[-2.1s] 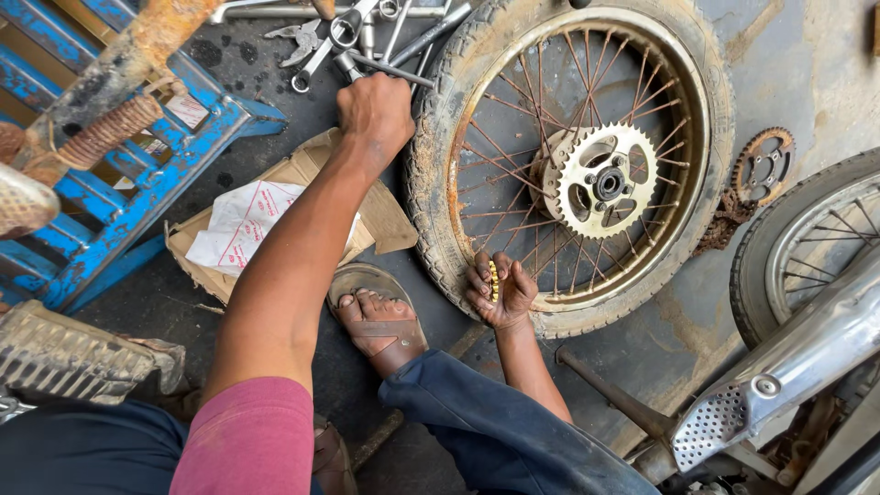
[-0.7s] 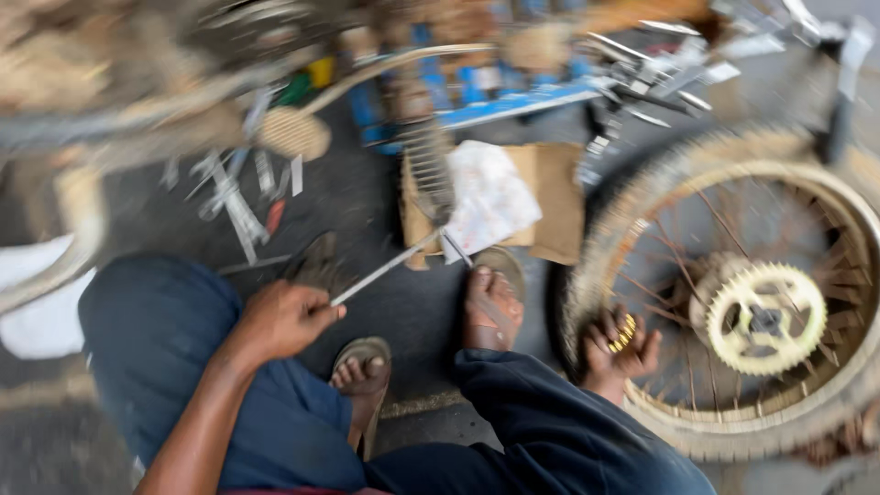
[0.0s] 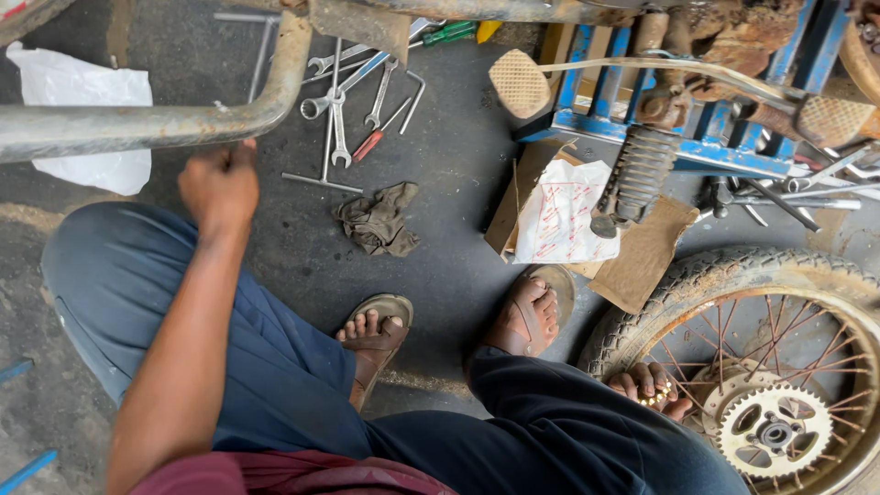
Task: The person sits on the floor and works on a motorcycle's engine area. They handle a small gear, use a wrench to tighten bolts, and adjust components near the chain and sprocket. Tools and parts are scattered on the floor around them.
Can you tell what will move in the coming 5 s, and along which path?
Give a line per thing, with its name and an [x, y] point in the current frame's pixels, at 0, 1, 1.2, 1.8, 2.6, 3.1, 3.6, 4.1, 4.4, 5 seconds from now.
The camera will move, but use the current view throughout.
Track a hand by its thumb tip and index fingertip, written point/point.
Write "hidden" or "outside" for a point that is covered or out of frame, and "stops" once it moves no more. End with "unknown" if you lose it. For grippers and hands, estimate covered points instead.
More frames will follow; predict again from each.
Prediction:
small gold sprocket: [657, 396] [624, 381] [609, 377] [615, 389] [629, 416] [537, 392] [528, 407] [527, 407] [526, 406] [515, 394]
T-handle socket wrench: [259, 62] [278, 117] stops
left hand: [251, 142]/[241, 161] [279, 275]/[278, 275] [255, 204]/[220, 192] [337, 177]/[323, 170] [588, 414]/[626, 373] [532, 370]/[575, 355] [510, 424]/[559, 380] [502, 417]/[553, 377] [499, 417]/[549, 375] [491, 396]/[537, 352]
right hand: [692, 403]/[670, 399] [625, 354]/[614, 341] [628, 369]/[621, 351] unknown

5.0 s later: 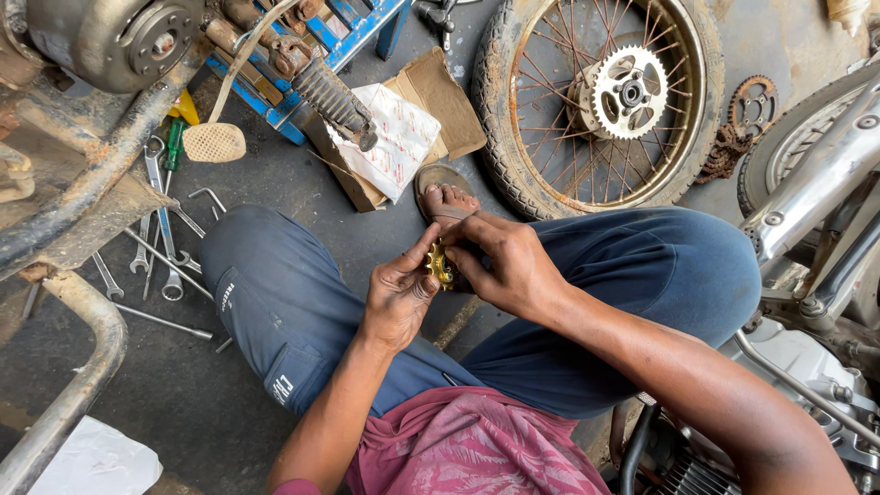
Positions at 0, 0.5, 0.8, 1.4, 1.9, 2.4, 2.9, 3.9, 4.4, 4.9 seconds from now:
small gold sprocket: [439, 264] [437, 266] [434, 265] [379, 364] [356, 384] [332, 404] [361, 336] [424, 302] [475, 244] [454, 245]
left hand: [434, 281]/[435, 231] [424, 277]/[432, 230] [428, 279]/[429, 229] [332, 345]/[377, 324] [410, 411]/[434, 346] [353, 435]/[314, 374] [372, 378]/[360, 308] [446, 342]/[412, 264] [517, 261]/[444, 213] [490, 259]/[431, 218]
right hand: [453, 259]/[449, 237] [461, 261]/[448, 245] [452, 263]/[449, 245] [439, 443]/[434, 415] [364, 418]/[347, 398] [364, 438]/[367, 423] [383, 347]/[379, 344] [441, 293]/[436, 286] [478, 230]/[474, 235] [457, 225]/[459, 234]

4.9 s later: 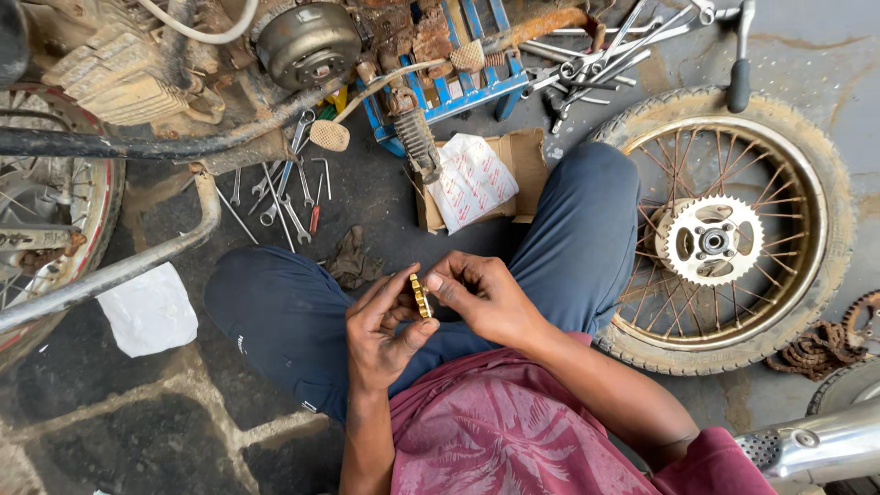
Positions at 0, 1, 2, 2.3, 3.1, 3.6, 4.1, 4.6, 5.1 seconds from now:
small gold sprocket: [419, 296] [416, 272] [422, 256] [437, 245] [436, 240] [420, 226] [388, 249] [403, 256] [417, 255]
left hand: [436, 321]/[416, 266] [424, 299]/[412, 244] [429, 283]/[420, 230] [440, 274]/[433, 216] [438, 271]/[436, 210] [409, 227]/[436, 207] [389, 251]/[400, 233] [409, 259]/[414, 250] [426, 255]/[423, 250]
right hand: [429, 282]/[432, 290] [430, 261]/[429, 272] [432, 243]/[433, 254] [447, 226]/[446, 236] [452, 228]/[451, 223] [516, 217]/[503, 213] [751, 211]/[752, 201] [477, 194]/[476, 191] [459, 196]/[465, 189]

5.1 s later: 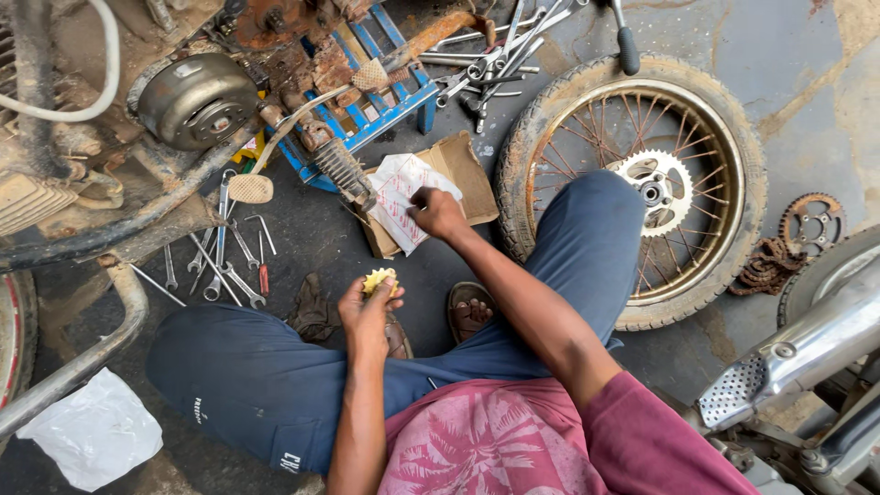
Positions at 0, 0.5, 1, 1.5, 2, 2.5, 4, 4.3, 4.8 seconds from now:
small gold sprocket: [381, 283] [398, 263] [423, 231] [405, 201] [310, 96] [298, 110] [329, 245] [336, 241] [336, 241]
red-handled screwdriver: [263, 269] [263, 269] [263, 269] [263, 269] [263, 269] [263, 269] [263, 269] [262, 268] [247, 243]
left hand: [390, 280]/[386, 276] [409, 265]/[403, 257] [423, 248]/[407, 222] [393, 219]/[381, 191] [318, 116]/[303, 104] [302, 119]/[282, 106] [242, 325]/[248, 320] [273, 274]/[259, 267] [266, 261]/[256, 256]
right hand: [407, 213]/[411, 205] [427, 226]/[421, 227] [526, 154]/[529, 153] [459, 150]/[457, 117] [319, 138]/[326, 70] [305, 140]/[295, 81] [338, 258]/[328, 225] [360, 264]/[355, 233] [312, 259]/[300, 214]

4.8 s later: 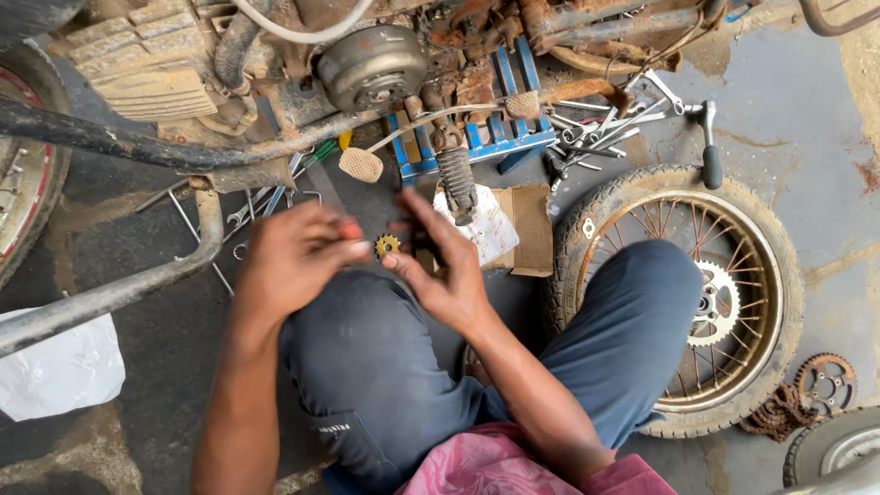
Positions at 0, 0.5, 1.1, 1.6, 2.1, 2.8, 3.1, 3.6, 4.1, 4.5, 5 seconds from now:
red-handled screwdriver: [342, 221] [474, 184] [470, 49] [459, 59] [457, 57] [449, 80] [447, 63] [455, 56] [449, 81] [463, 74] [445, 74]
left hand: [352, 245]/[343, 237] [470, 213]/[467, 187] [453, 230]/[437, 203] [443, 213]/[428, 179] [438, 228]/[430, 153] [443, 231]/[426, 157] [442, 236]/[424, 160] [441, 234]/[425, 155] stops
right hand: [401, 260]/[408, 212] [506, 207]/[479, 177] [475, 83]/[481, 50] [466, 92]/[470, 63] [464, 93]/[464, 63] [456, 114]/[455, 82] [454, 105]/[456, 73] [459, 95]/[460, 67] [458, 110]/[455, 87] [465, 104]/[463, 83] [462, 101]/[458, 78]

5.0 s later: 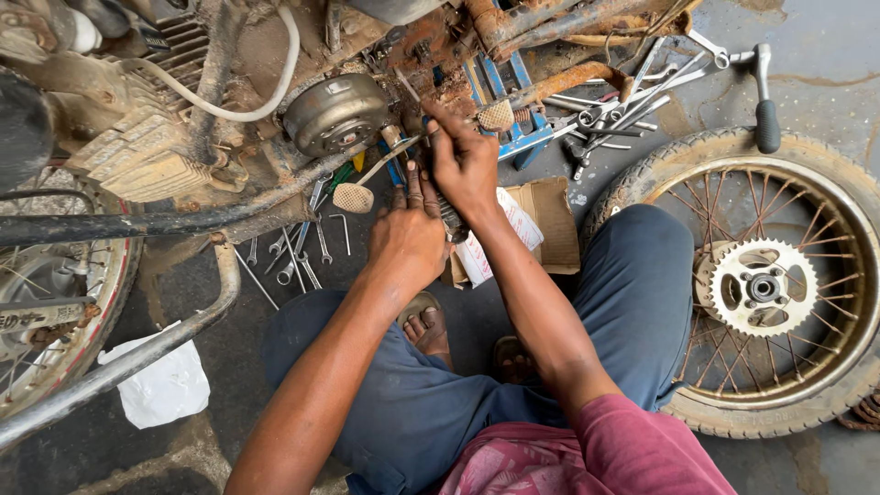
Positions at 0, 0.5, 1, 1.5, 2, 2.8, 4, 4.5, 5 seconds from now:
red-handled screwdriver: [417, 96] [420, 95] [420, 93] [436, 88] hidden hidden [426, 95] [417, 94] [422, 101]
left hand: [449, 246]/[418, 174] [450, 245]/[416, 171] [450, 245]/[416, 169] [447, 242]/[416, 168] [444, 217]/[433, 194] [441, 231]/[431, 204] [448, 247]/[429, 189] [450, 248]/[436, 210] [458, 254]/[432, 190]
right hand: [439, 119]/[432, 96] [436, 124]/[432, 102] [442, 127]/[438, 107] [446, 114]/[440, 88] [443, 100]/[437, 82] [444, 109]/[439, 89] [437, 107]/[434, 89] stops

